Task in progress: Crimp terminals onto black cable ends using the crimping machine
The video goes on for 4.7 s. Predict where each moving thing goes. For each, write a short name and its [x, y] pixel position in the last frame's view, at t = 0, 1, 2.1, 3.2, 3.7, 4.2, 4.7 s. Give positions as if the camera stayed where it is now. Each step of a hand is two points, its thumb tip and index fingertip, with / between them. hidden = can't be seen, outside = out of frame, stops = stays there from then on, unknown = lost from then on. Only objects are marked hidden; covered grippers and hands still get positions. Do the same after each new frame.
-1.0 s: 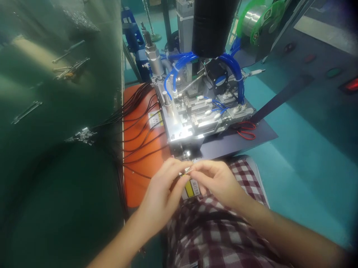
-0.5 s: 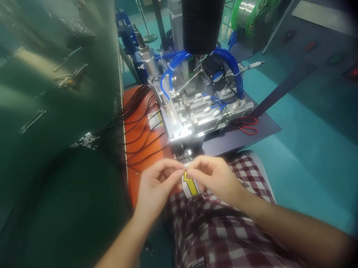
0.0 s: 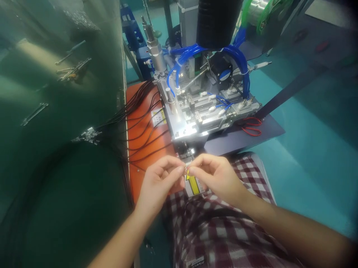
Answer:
black cable with stripped end: [140, 170] [148, 158] [146, 162] [143, 164] stops
left hand: [185, 167]/[183, 170] [192, 152]/[188, 157] [190, 157]/[188, 159] [187, 156]/[186, 161] [185, 155]/[183, 160] [186, 156]/[184, 161] [183, 154]/[181, 159]
right hand: [187, 169]/[191, 175] [193, 156]/[195, 163] [190, 155]/[192, 158] [191, 157]/[190, 155] [187, 158]/[188, 161] [187, 156]/[188, 158] [184, 155]/[186, 161]

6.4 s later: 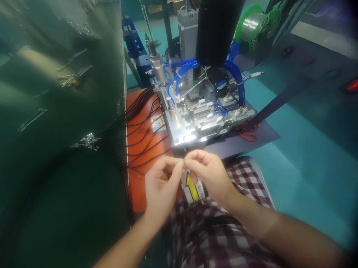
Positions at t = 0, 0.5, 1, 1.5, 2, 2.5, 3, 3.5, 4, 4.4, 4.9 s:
black cable with stripped end: [140, 173] [143, 174] [139, 173] [143, 173] [147, 166] [149, 167] stops
left hand: [184, 163]/[183, 166] [186, 164]/[185, 166] [183, 160]/[181, 166] [187, 162]/[186, 160] [184, 164]/[185, 165] [184, 165]/[185, 166] [183, 164]/[185, 162] [183, 163]/[189, 159] [181, 163]/[188, 159] [181, 164]/[188, 161] [177, 163]/[185, 158]
right hand: [184, 162]/[188, 166] [186, 164]/[191, 171] [180, 166]/[184, 168] [188, 162]/[190, 166] [193, 159]/[194, 160] [193, 156]/[194, 159] [193, 155]/[195, 159] [194, 152]/[197, 157] stops

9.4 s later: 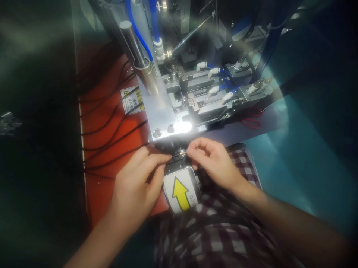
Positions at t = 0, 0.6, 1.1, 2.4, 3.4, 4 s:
left hand: [161, 164]/[169, 161] [160, 164]/[170, 161] [160, 164]/[171, 160] [161, 164]/[171, 160] [164, 164]/[180, 157] [164, 166]/[179, 157]

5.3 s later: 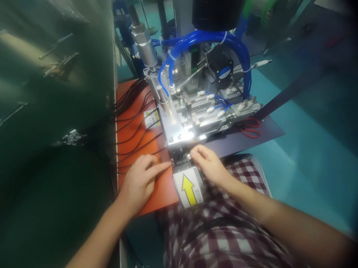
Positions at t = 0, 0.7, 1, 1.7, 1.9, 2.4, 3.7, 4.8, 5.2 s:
black cable with stripped end: [123, 175] [122, 173] [123, 173] [126, 171] [124, 173] [122, 175] [120, 175] [167, 165] [168, 164]
left hand: [153, 170]/[170, 165] [154, 169]/[169, 163] [154, 170]/[169, 163] [154, 169]/[170, 163] [154, 170]/[169, 163] [155, 169]/[170, 163] [155, 169]/[168, 165] [148, 172]/[162, 167] [148, 172]/[162, 167]
right hand: [190, 151]/[197, 161] [187, 158]/[192, 158] [193, 150]/[197, 158] [190, 152]/[193, 159] [195, 154]/[193, 154] [196, 164]/[185, 158] [191, 168]/[181, 164] [191, 151]/[198, 162] [200, 163]/[190, 157]

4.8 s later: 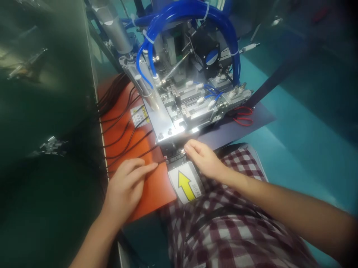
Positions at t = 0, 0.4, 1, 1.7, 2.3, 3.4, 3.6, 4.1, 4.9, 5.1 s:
black cable with stripped end: [160, 163] [161, 162] [156, 165] [153, 165] [152, 166] [144, 152] [145, 151] [134, 172] [124, 215] [145, 193]
left hand: [141, 173]/[156, 166] [141, 173]/[155, 165] [140, 173]/[153, 168] [139, 173]/[149, 170] [138, 174]/[148, 170] [143, 154]/[139, 143] [144, 154]/[141, 142] [128, 188]/[139, 189] [124, 217]/[128, 227] [144, 194]/[145, 203]
right hand: [185, 145]/[193, 156] [195, 157]/[184, 152] [212, 159]/[205, 150] [220, 188]/[213, 185] [215, 194]/[210, 196] [217, 222]/[218, 224] [217, 223]/[217, 226] [219, 226]/[218, 223] [189, 214]/[183, 201] [166, 190]/[162, 179]

